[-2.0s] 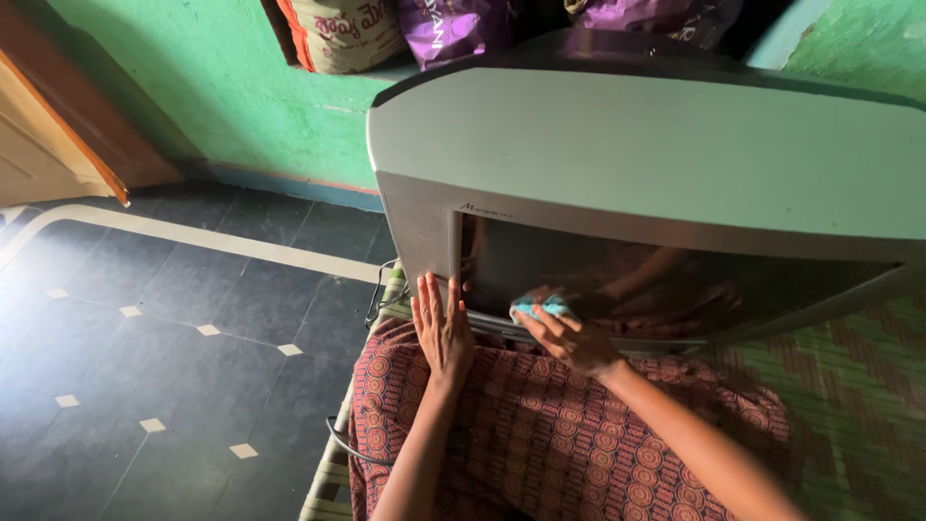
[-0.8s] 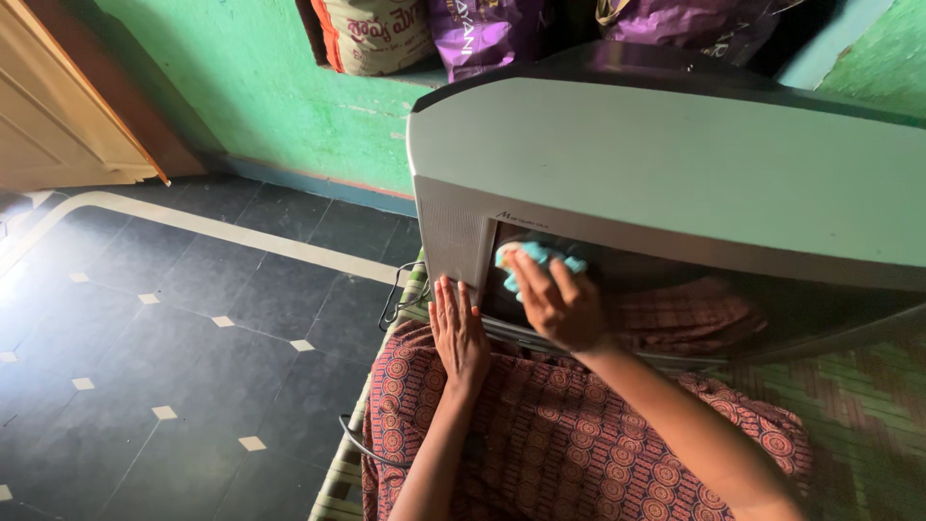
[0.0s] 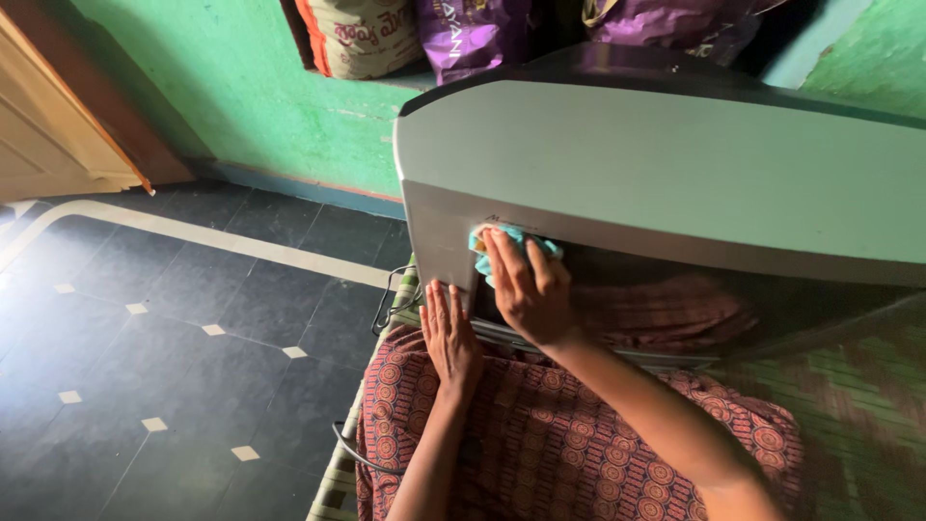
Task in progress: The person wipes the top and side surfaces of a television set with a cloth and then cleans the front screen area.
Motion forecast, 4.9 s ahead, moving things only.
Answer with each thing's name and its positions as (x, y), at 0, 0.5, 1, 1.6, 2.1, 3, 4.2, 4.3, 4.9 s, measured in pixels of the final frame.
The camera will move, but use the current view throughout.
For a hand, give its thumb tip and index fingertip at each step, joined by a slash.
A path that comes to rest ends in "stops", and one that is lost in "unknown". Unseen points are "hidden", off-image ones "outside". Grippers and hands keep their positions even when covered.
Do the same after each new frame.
light blue cleaning cloth: (506, 249) (672, 289) (618, 284) (595, 278) (618, 299) (669, 312) (696, 290) (690, 291) (820, 311)
left hand: (460, 317)/(452, 285) (469, 314)/(459, 286) (471, 316)/(462, 289) (472, 319)/(464, 290) (471, 317)/(464, 290) (482, 325)/(473, 296) (543, 287)/(537, 261) (545, 287)/(538, 264) (544, 291)/(539, 270)
right hand: (493, 255)/(488, 237) (664, 291)/(694, 272) (593, 286)/(631, 266) (582, 279)/(591, 279) (598, 304)/(643, 289) (652, 316)/(703, 309) (680, 292)/(730, 276) (655, 289)/(698, 272) (816, 315)/(869, 301)

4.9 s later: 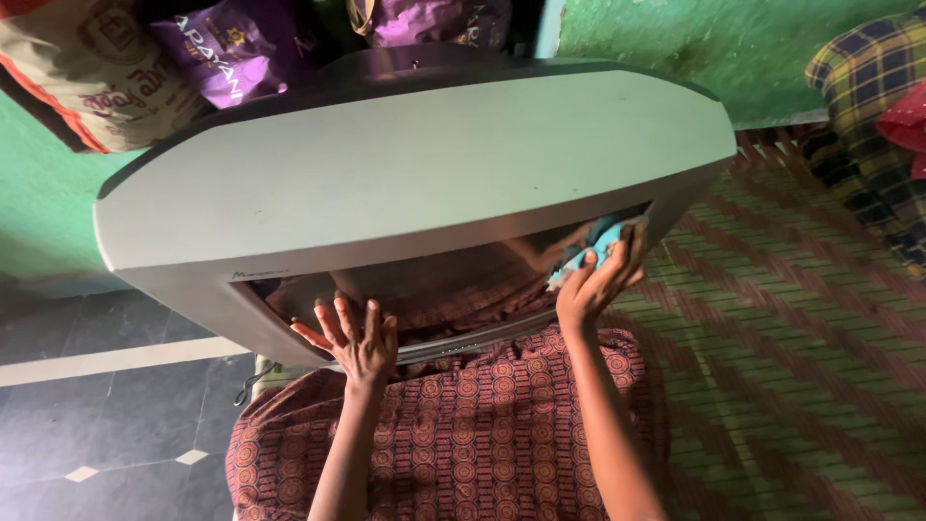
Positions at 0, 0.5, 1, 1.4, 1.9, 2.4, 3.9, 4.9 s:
light blue cleaning cloth: (596, 249) (447, 284) (550, 271) (547, 280) (457, 301) (646, 204) (612, 267) (607, 260)
left hand: (389, 312)/(373, 296) (384, 318)/(363, 308) (380, 322)/(355, 309) (380, 324)/(359, 311) (379, 326)/(360, 310) (405, 315)/(377, 296) (446, 248)/(422, 213) (445, 241)/(431, 207)
right hand: (594, 253)/(625, 229) (428, 298)/(441, 272) (544, 272)/(555, 260) (543, 283)/(578, 263) (442, 307)/(446, 308) (656, 203)/(692, 178) (622, 267)/(649, 258) (611, 258)/(642, 246)

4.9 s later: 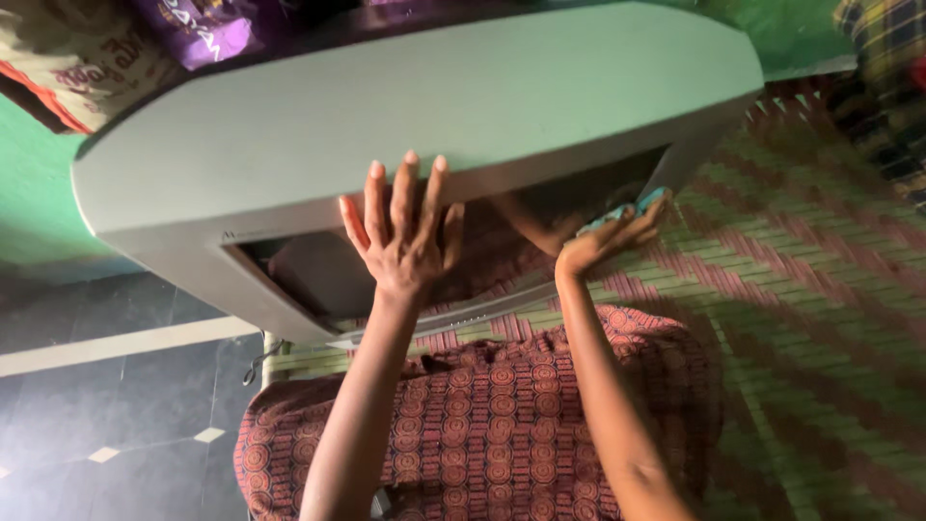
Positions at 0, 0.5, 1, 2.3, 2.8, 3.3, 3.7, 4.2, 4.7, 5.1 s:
light blue cleaning cloth: (625, 213) (586, 260) (608, 245) (493, 292) (538, 282) (532, 289) (470, 310) (547, 278) (437, 312) (524, 290)
left hand: (454, 198)/(437, 160) (463, 197)/(443, 160) (462, 196)/(445, 162) (387, 297)/(381, 284) (388, 305)/(374, 293) (387, 309)/(374, 295) (387, 307)/(374, 293) (321, 313)/(271, 306) stops
right hand: (629, 210)/(661, 196) (602, 253)/(619, 241) (623, 243)/(640, 230) (507, 286)/(531, 285) (549, 273)/(570, 268) (541, 289)/(549, 286) (496, 299)/(499, 294) (565, 275)/(564, 268) (455, 307)/(461, 301) (527, 270)/(531, 267)

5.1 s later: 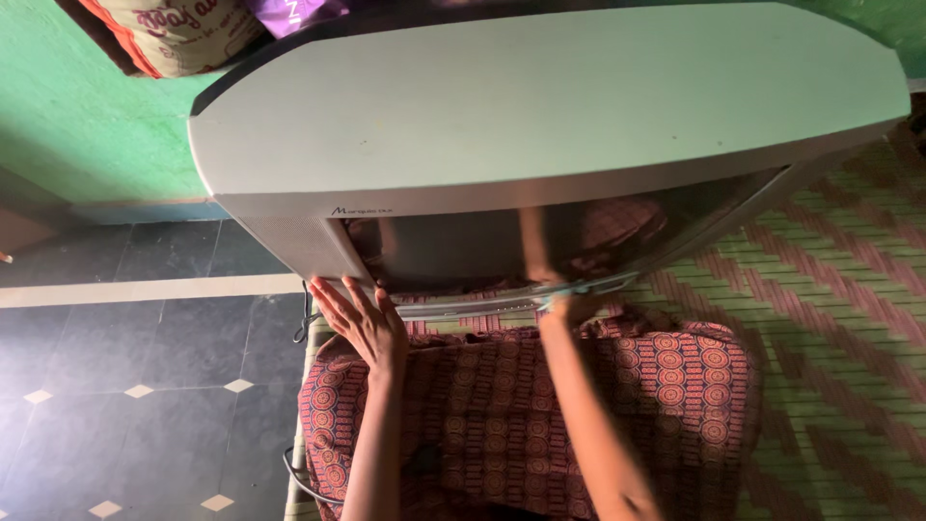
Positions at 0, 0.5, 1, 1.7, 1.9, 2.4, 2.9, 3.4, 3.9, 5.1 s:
light blue cleaning cloth: (574, 294) (577, 299) (469, 315) (497, 304) (468, 311) (473, 303) (507, 303) (470, 304) (419, 304) (489, 301)
left hand: (379, 289)/(343, 277) (378, 291)/(341, 280) (378, 294)/(321, 277) (375, 294)/(320, 278) (374, 295)/(320, 279) (379, 302)/(325, 273) (383, 302)/(333, 274) (357, 307)/(332, 272) (329, 307)/(298, 282) (336, 307)/(309, 276)
right hand: (582, 274)/(584, 271) (588, 286)/(589, 284) (483, 303)/(494, 299) (502, 299)/(525, 300) (462, 313)/(489, 304) (474, 317)/(468, 303) (540, 304)/(506, 319) (487, 310)/(454, 322) (432, 325)/(402, 320) (501, 313)/(473, 328)

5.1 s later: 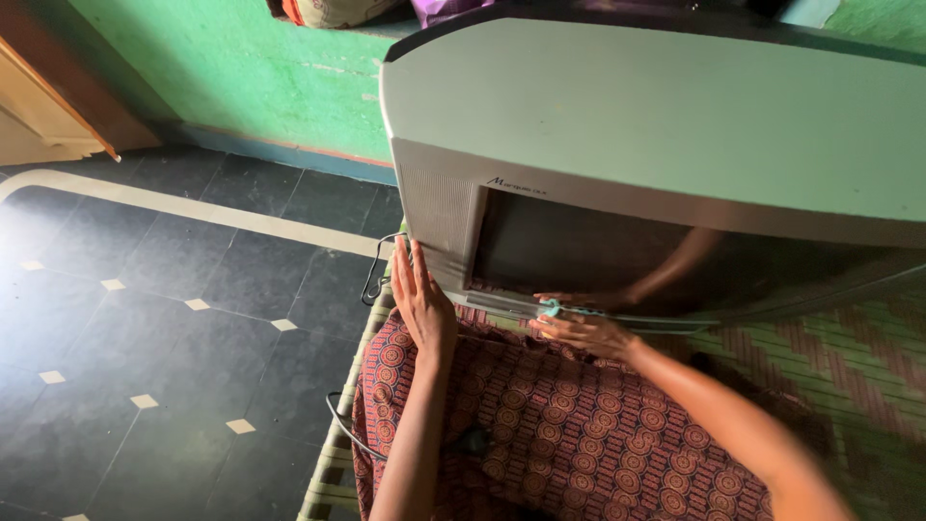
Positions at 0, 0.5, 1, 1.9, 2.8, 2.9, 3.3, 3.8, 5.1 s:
light blue cleaning cloth: (557, 308) (608, 314) (483, 291) (462, 280) (449, 274) (456, 263) (519, 228) (495, 288) (456, 215)
left hand: (426, 275)/(412, 240) (429, 272)/(411, 240) (426, 275)/(410, 238) (401, 278)/(368, 254) (398, 279)/(367, 250) (395, 278)/(373, 247) (411, 283)/(405, 245) (415, 282)/(408, 242) (525, 233)/(452, 196)
right hand: (566, 323)/(536, 330) (608, 324)/(578, 330) (485, 309)/(462, 303) (461, 301)/(431, 288) (460, 291)/(432, 280) (468, 272)/(430, 270) (491, 234)/(495, 216) (494, 305)/(474, 287) (508, 242)/(500, 206)

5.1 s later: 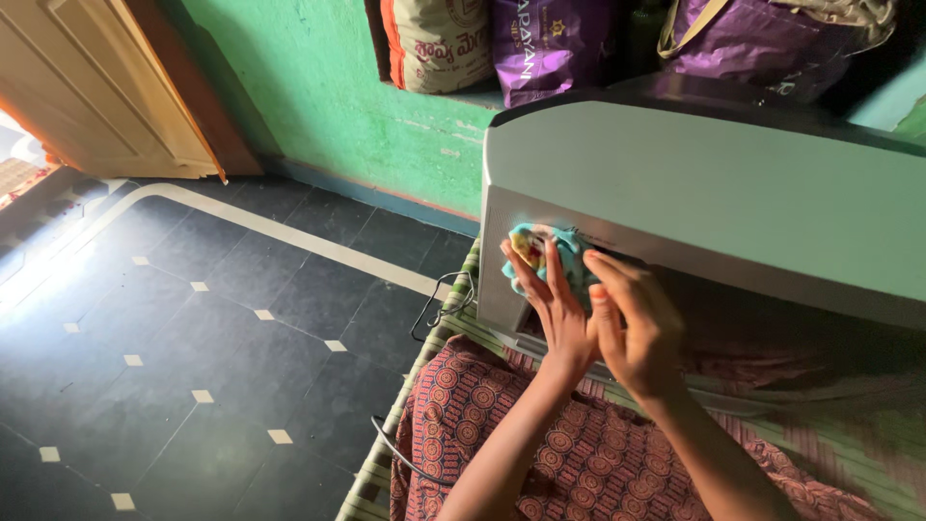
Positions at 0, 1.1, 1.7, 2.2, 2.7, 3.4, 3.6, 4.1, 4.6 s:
light blue cleaning cloth: (546, 260) (514, 289) (530, 205) (505, 300) (489, 325) (530, 270) (547, 257) (558, 262) (616, 298)
left hand: (605, 285)/(545, 244) (539, 297)/(504, 273) (571, 220)/(525, 187) (529, 307)/(491, 285) (484, 321)/(481, 313) (564, 284)/(534, 256) (588, 272)/(566, 242) (600, 273)/(573, 244) (699, 328)/(689, 292)
right hand: (598, 287)/(594, 257) (638, 230)/(652, 203) (640, 229)/(653, 201) (643, 226)/(653, 199) (642, 226)/(656, 198) (643, 228)/(657, 200) (643, 228)/(656, 200) (654, 221)/(658, 198) (657, 227)/(661, 198)

